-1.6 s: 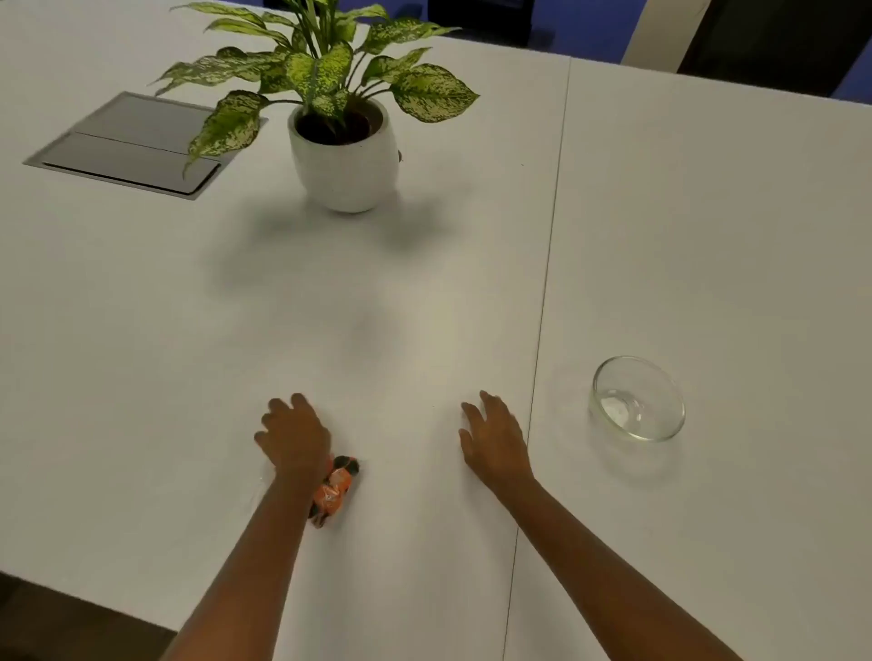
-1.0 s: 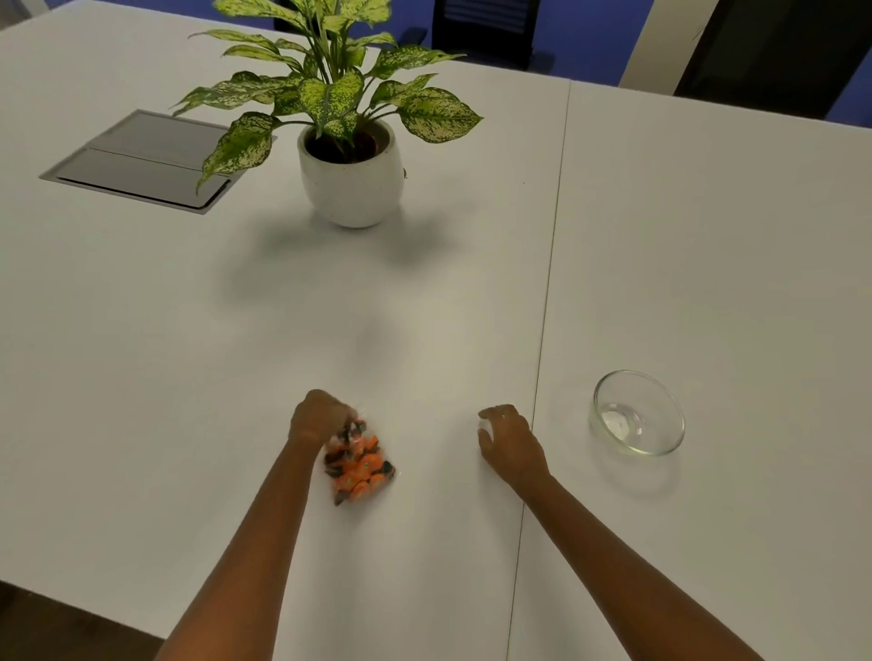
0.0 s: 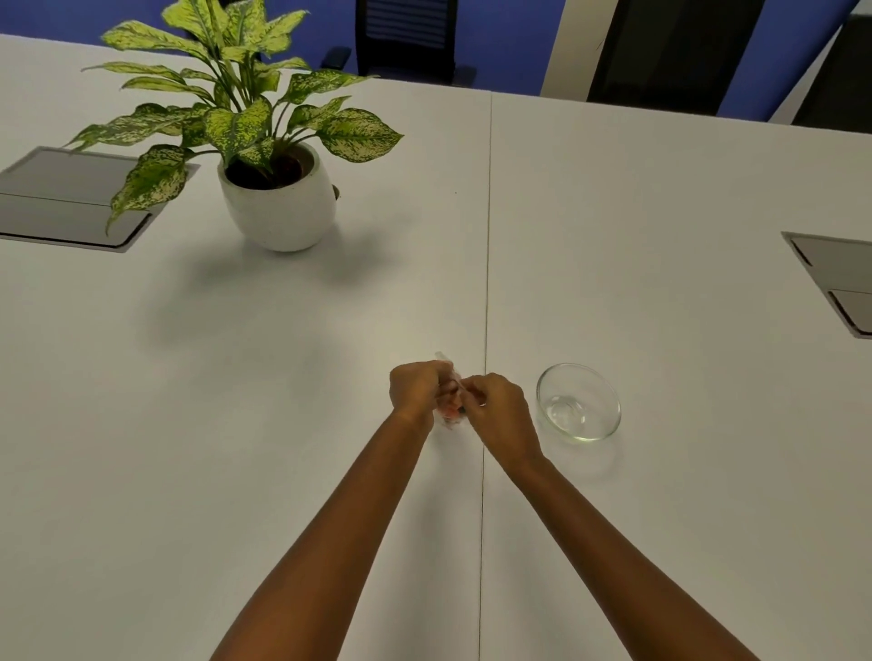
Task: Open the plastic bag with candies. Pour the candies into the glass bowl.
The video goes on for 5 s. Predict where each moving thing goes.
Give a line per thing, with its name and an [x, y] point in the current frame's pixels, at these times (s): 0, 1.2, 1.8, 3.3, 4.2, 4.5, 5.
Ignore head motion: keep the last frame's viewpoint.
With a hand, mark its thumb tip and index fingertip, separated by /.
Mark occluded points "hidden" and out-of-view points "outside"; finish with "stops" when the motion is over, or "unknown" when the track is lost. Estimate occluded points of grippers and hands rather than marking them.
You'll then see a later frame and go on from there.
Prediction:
clear plastic zip bag: [451, 394] [471, 402] [474, 408] [475, 401] [494, 378] [509, 382] [556, 346]
orange and dark green wrapped candies: [451, 405] [469, 414] [475, 417] [477, 400] [499, 378] [508, 388] [560, 353]
left hand: [449, 372]/[452, 374] [467, 380]/[475, 391] [470, 370]/[468, 372] [449, 369]/[448, 362] [468, 337]/[478, 338] [502, 332]/[513, 337] [554, 295]/[563, 294]
right hand: [465, 383]/[461, 387] [476, 376]/[478, 374] [483, 371]/[479, 372] [506, 387]/[499, 377] [529, 377]/[501, 391] [552, 374]/[508, 364] [597, 357]/[567, 332]

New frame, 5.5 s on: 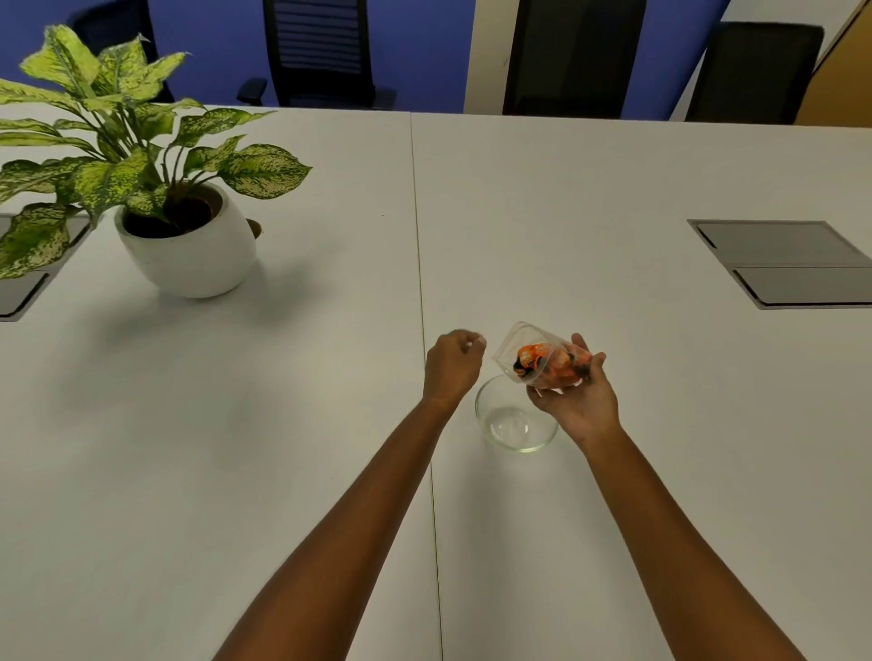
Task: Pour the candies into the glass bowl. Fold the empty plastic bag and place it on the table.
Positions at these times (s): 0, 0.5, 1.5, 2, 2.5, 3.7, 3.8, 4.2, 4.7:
clear plastic zip bag: [542, 358] [556, 391] [533, 375] [521, 350] [439, 371] [326, 470] [329, 469] [327, 462] [311, 466]
orange and dark green wrapped candies: [550, 364] [560, 389] [510, 416] stops
left hand: [482, 340]/[481, 340] [478, 410]/[475, 393] [474, 420]/[471, 403] [497, 372]/[487, 349] [409, 369]/[421, 372] [332, 458]/[316, 426] [341, 456]/[322, 427] [337, 442]/[307, 403] [448, 390]/[443, 374]
right hand: [595, 348]/[570, 336] [603, 354]/[574, 354] [548, 341]/[530, 333] [584, 355]/[549, 344] [489, 398]/[478, 397] [338, 502]/[345, 482] [345, 497]/[343, 482] [364, 488]/[358, 467] [503, 390]/[488, 385]

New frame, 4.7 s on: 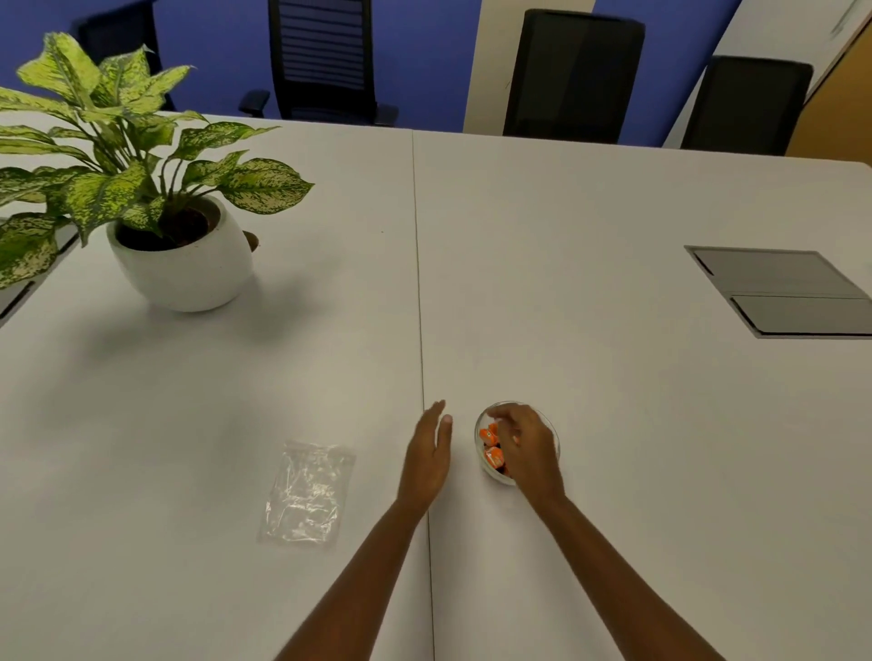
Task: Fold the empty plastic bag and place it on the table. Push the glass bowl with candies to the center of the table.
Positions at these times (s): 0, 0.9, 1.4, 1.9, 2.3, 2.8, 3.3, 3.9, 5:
orange and dark green wrapped candies: [496, 444] [515, 447] [492, 404] [435, 297] [417, 266] [407, 264] stops
small glass bowl: [516, 444] [516, 444] [492, 402] [436, 296] [418, 269] [409, 269] stops
left hand: [447, 418]/[443, 400] [474, 421]/[488, 416] [454, 380]/[465, 367] [391, 283]/[408, 274] [377, 253]/[392, 250] [371, 254]/[383, 252] [374, 260]/[384, 258] [376, 267]/[384, 265] [374, 262]/[378, 262]
right hand: [504, 419]/[489, 414] [562, 434]/[537, 425] [526, 388]/[507, 383] [473, 286]/[456, 282] [452, 260]/[435, 260] [438, 259]/[424, 261] stops

